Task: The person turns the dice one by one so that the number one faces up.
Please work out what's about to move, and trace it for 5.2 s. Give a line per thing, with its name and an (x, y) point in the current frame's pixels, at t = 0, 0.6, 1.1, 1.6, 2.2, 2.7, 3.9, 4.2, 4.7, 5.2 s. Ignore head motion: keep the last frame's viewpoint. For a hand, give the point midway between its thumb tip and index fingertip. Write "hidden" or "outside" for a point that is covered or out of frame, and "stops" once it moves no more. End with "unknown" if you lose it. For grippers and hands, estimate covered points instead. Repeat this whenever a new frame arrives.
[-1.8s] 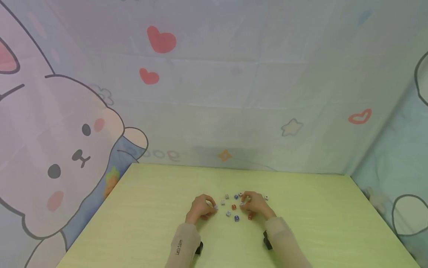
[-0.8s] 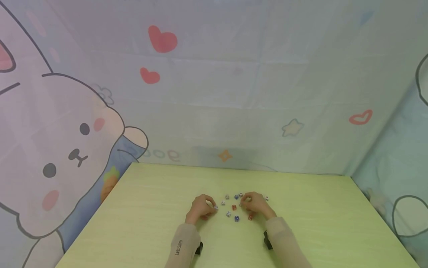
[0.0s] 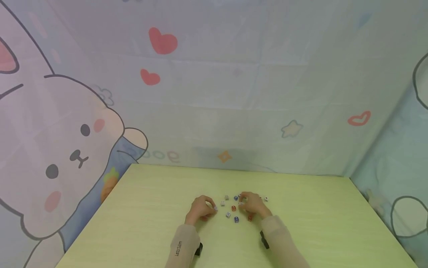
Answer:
white die: (240, 204) (240, 204) (239, 193) (236, 193) stops
right hand: (236, 200) (237, 200) (236, 190) (233, 189) (233, 190) (233, 190) (232, 189) (233, 192) (234, 195) (235, 197)

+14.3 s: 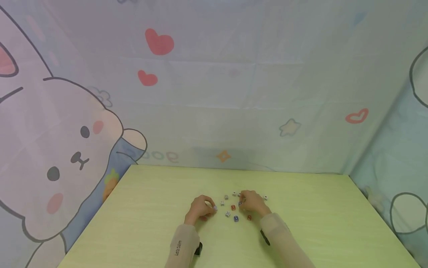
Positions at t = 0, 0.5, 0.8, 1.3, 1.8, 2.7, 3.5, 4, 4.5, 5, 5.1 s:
blue die: (240, 203) (240, 204) (240, 204) (239, 204) (239, 203) (241, 203) (243, 203) (258, 199) (265, 202) stops
right hand: (237, 200) (237, 201) (237, 200) (236, 199) (238, 200) (238, 200) (240, 200) (254, 197) (261, 199) stops

